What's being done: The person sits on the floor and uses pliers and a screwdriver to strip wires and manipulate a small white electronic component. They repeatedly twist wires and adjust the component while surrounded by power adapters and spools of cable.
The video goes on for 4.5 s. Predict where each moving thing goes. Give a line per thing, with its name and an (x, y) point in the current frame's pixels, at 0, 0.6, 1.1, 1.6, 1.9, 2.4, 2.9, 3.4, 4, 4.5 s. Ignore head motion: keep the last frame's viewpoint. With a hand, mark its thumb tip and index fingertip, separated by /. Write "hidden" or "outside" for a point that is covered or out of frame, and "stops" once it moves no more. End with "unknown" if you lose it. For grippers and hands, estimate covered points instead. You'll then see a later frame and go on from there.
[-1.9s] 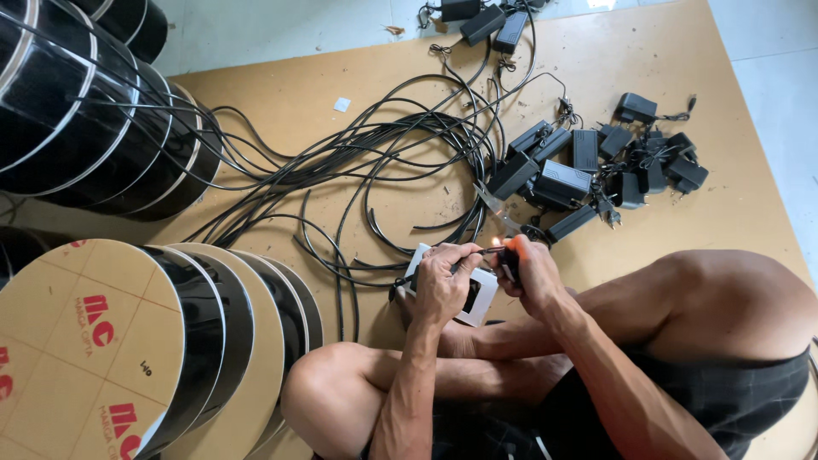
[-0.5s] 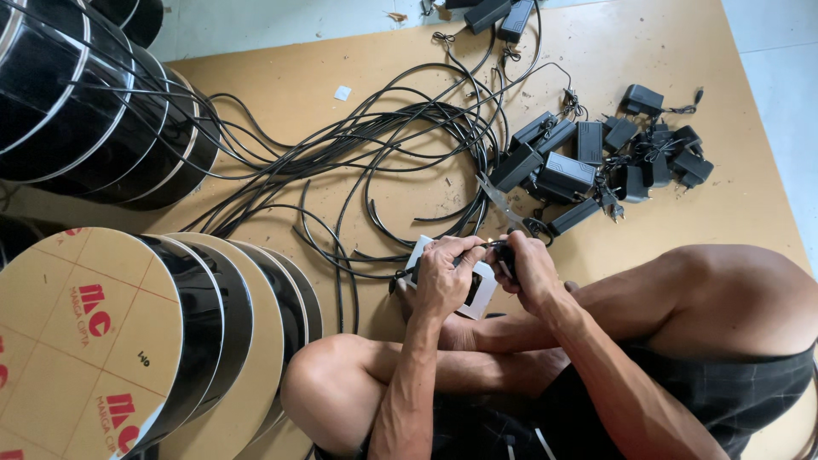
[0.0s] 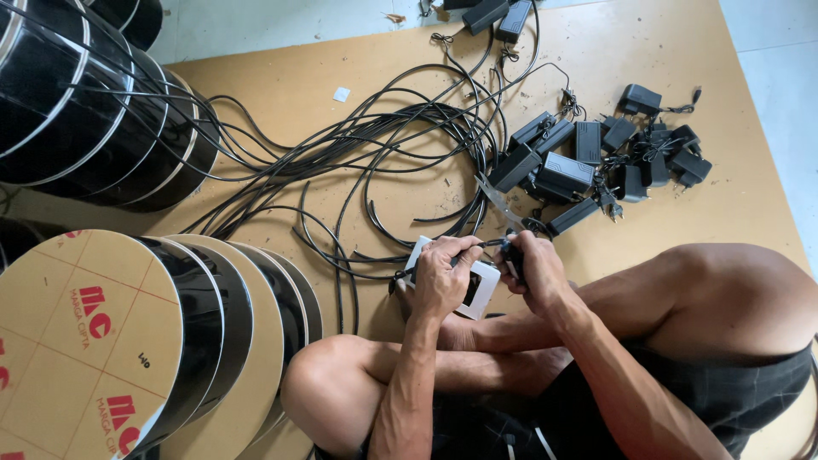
blue and black lighter: (513, 258) (517, 240) (504, 246) (490, 251) stops
black heat-shrink tube: hidden hidden hidden hidden (476, 228) (492, 239) (466, 245) (474, 237) (481, 241) (480, 240)
long black cable: (474, 222) (472, 224) (470, 224) (467, 225) (459, 224) (481, 244) (454, 249) (489, 230) (497, 236) (496, 235)
left hand: (481, 246)/(483, 245) (478, 248)/(480, 246) (461, 240)/(461, 236) (456, 237)/(458, 232) (458, 244)/(453, 224) (473, 254)/(479, 244) (450, 258)/(443, 230) (469, 247)/(465, 231) (472, 253)/(476, 240) (467, 246)/(470, 237)
right hand: (508, 235)/(498, 258) (508, 218)/(495, 248) (491, 232)/(484, 215) (473, 251)/(469, 242) (501, 240)/(486, 232) (519, 243)/(504, 239) (490, 250)/(465, 241) (487, 242)/(478, 234) (501, 244)/(489, 235) (496, 245)/(489, 234)

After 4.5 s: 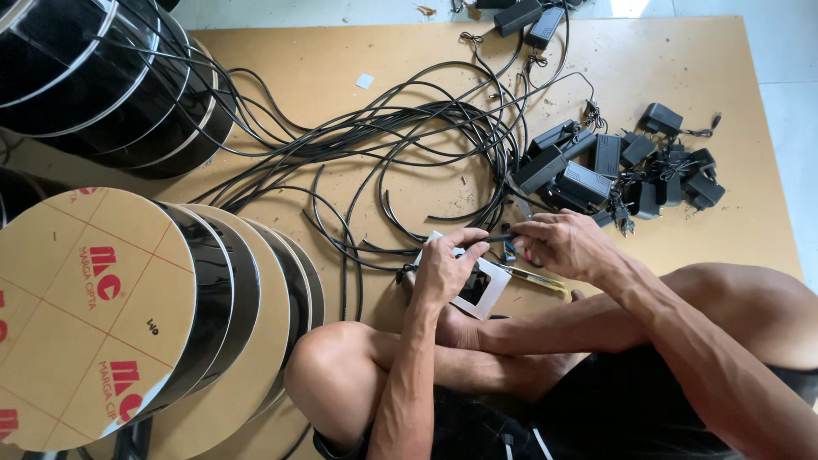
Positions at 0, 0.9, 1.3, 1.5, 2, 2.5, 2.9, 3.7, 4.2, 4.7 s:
blue and black lighter: (509, 249) (509, 249) (509, 249) (509, 249) (509, 249) (509, 249) (509, 249) (509, 249) (509, 249) (529, 209)
small black power adapter with cord: (467, 260) (467, 260) (467, 260) (467, 260) (467, 260) (452, 260) (453, 228) (513, 187) (497, 189) (480, 200)
black heat-shrink tube: (498, 238) (488, 235) (490, 237) (488, 237) (487, 234) (494, 219) (524, 211) (482, 222) (437, 203) (450, 209)
long black cable: (515, 234) (505, 230) (509, 233) (510, 232) (522, 235) (518, 223) (546, 217) (477, 239) (439, 237) (456, 247)
left hand: (486, 242)/(489, 234) (481, 250)/(461, 203) (482, 253)/(465, 205) (481, 253)/(467, 204) (470, 244)/(459, 200) (489, 263)/(486, 265) (438, 240)/(435, 212) (458, 200)/(469, 205) (443, 213)/(452, 229) (451, 233)/(451, 226)
right hand: (513, 244)/(506, 233) (504, 237)/(496, 230) (507, 242)/(501, 231) (506, 240)/(495, 229) (505, 242)/(502, 238) (522, 236)/(509, 217) (549, 232)/(533, 220) (473, 243)/(470, 230) (515, 240)/(518, 242) (516, 222)/(520, 206)

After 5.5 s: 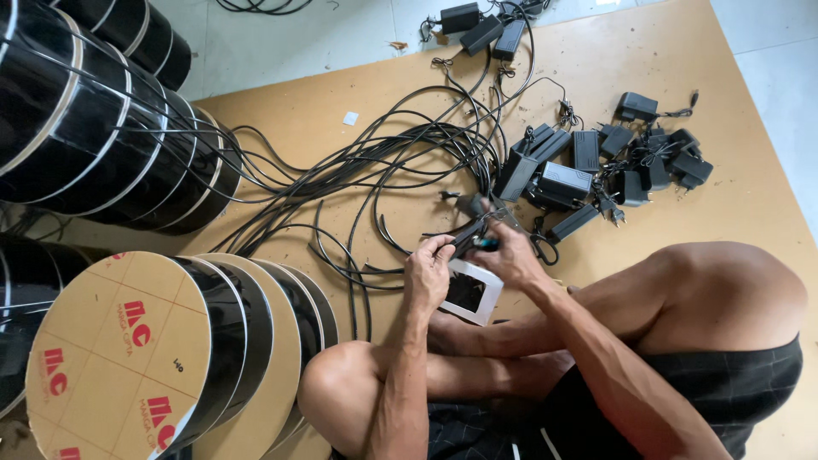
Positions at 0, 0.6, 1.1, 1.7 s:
blue and black lighter: (486, 243) (514, 261) (486, 280) (526, 229)
small black power adapter with cord: (474, 208) (512, 224) (501, 234) (507, 200)
black heat-shrink tube: (465, 235) (489, 238) (483, 239) (488, 229)
long black cable: (445, 249) (462, 249) stops
left hand: (450, 245)/(455, 241) (471, 249)/(473, 245) (465, 241)/(468, 240) (470, 242)/(472, 238)
right hand: (460, 260)/(471, 220) (499, 275)/(529, 220) (463, 289)/(469, 269) (535, 234)/(521, 184)

